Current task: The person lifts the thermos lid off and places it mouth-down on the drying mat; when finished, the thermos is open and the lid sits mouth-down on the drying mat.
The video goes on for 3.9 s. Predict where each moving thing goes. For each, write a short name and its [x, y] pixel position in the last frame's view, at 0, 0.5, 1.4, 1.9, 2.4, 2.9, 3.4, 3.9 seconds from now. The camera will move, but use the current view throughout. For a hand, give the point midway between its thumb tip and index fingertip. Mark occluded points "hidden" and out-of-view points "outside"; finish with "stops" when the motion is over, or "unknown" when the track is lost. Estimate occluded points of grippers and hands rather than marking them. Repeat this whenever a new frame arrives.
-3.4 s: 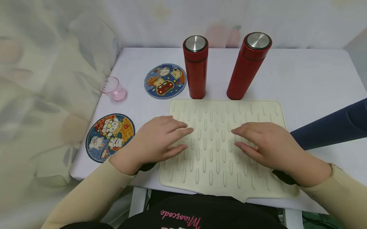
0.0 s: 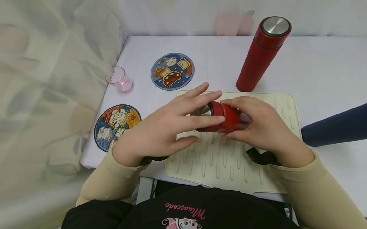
small red thermos body: [232, 119] [228, 122] [227, 121] [231, 119] [229, 119] [228, 115] [237, 96] [217, 69]
red lid with steel top: [209, 116] [202, 119] [199, 119] [205, 116] [202, 117] [190, 104] [184, 99] [186, 105]
left hand: [207, 128] [201, 120] [199, 117] [202, 122] [200, 119] [188, 101] [183, 96] [184, 105]
right hand: [219, 121] [216, 124] [215, 123] [219, 120] [218, 121] [222, 117] [232, 91] [215, 61]

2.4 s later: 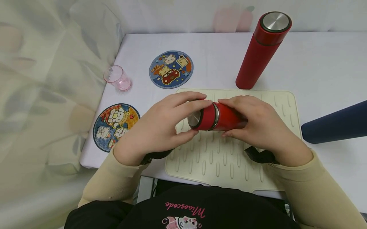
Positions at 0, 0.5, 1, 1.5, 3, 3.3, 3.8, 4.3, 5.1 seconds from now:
small red thermos body: [229, 118] [227, 113] [235, 95] [214, 67] [207, 59] stops
red lid with steel top: [201, 116] [189, 102] [182, 97] [184, 104] [191, 105] stops
left hand: [200, 118] [187, 100] [181, 95] [183, 104] [191, 104] [191, 104] [191, 104] [191, 103] [205, 117]
right hand: [217, 120] [222, 116] [232, 89] [214, 59] [206, 52] [206, 53] [209, 53] [221, 60] [265, 59]

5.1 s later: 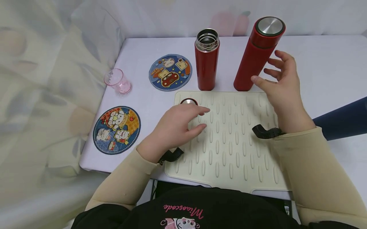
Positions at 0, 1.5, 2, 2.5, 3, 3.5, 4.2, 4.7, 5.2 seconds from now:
large red thermos body: [253, 64] [241, 105] [232, 123] [230, 124] [228, 125] [228, 124] stops
red lid with steel top: [268, 31] [238, 74] [206, 109] [203, 116] [199, 119] [197, 121] [198, 119] [195, 119] [194, 117]
left hand: [204, 119] [199, 99] [206, 112] [205, 120] [202, 124] [201, 122] [200, 132] [198, 124] [197, 121]
right hand: [261, 62] [240, 102] [225, 123] [223, 126] stops

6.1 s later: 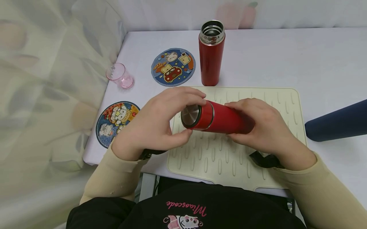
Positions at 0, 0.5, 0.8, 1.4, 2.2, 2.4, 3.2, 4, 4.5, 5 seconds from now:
large red thermos body: [231, 119] [231, 119] [232, 120] [231, 120] [238, 106] [256, 92] [283, 57] [278, 53] stops
red lid with steel top: [197, 114] [197, 112] [198, 114] [198, 114] [189, 104] [196, 106] [215, 118] [223, 118] [232, 113] [242, 102]
left hand: [195, 117] [197, 113] [197, 117] [200, 113] [191, 97] [197, 102] [216, 119] [225, 119] [234, 112] [244, 105]
right hand: [224, 123] [224, 122] [226, 123] [226, 123] [239, 110] [255, 94] [279, 55] [276, 54] stops

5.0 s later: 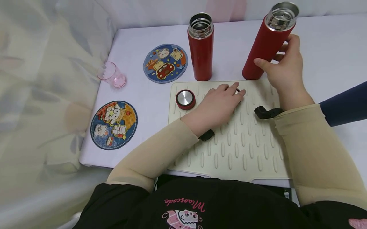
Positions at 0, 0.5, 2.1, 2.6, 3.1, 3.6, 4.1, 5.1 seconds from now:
blue thermos body: [343, 107] [343, 107] [343, 107] [343, 107] [324, 108] [284, 117] [244, 127] [237, 130]
blue lid with steel top: hidden hidden hidden hidden hidden hidden [235, 105] [210, 124]
left hand: [237, 98] [239, 97] [197, 121] [202, 127] [205, 129] [207, 122] [204, 108] [206, 125]
right hand: [266, 44] [267, 44] [296, 110] unknown

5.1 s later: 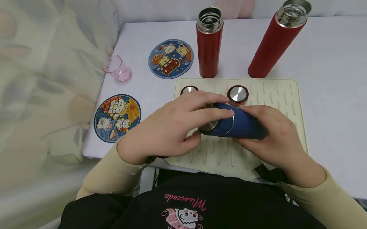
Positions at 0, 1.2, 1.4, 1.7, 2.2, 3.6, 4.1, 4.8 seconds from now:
blue thermos body: [248, 125] [249, 121] [247, 121] [245, 123] [244, 121] [244, 122] [242, 123] [299, 93]
blue lid with steel top: [217, 120] [219, 118] [216, 120] [211, 122] [218, 119] [211, 124] [207, 127] [205, 131]
left hand: [213, 121] [216, 126] [214, 126] [211, 123] [213, 126] [209, 127] [209, 134] [207, 135]
right hand: [234, 125] [240, 122] [238, 122] [234, 123] [236, 123] [234, 124] [235, 124] [291, 102]

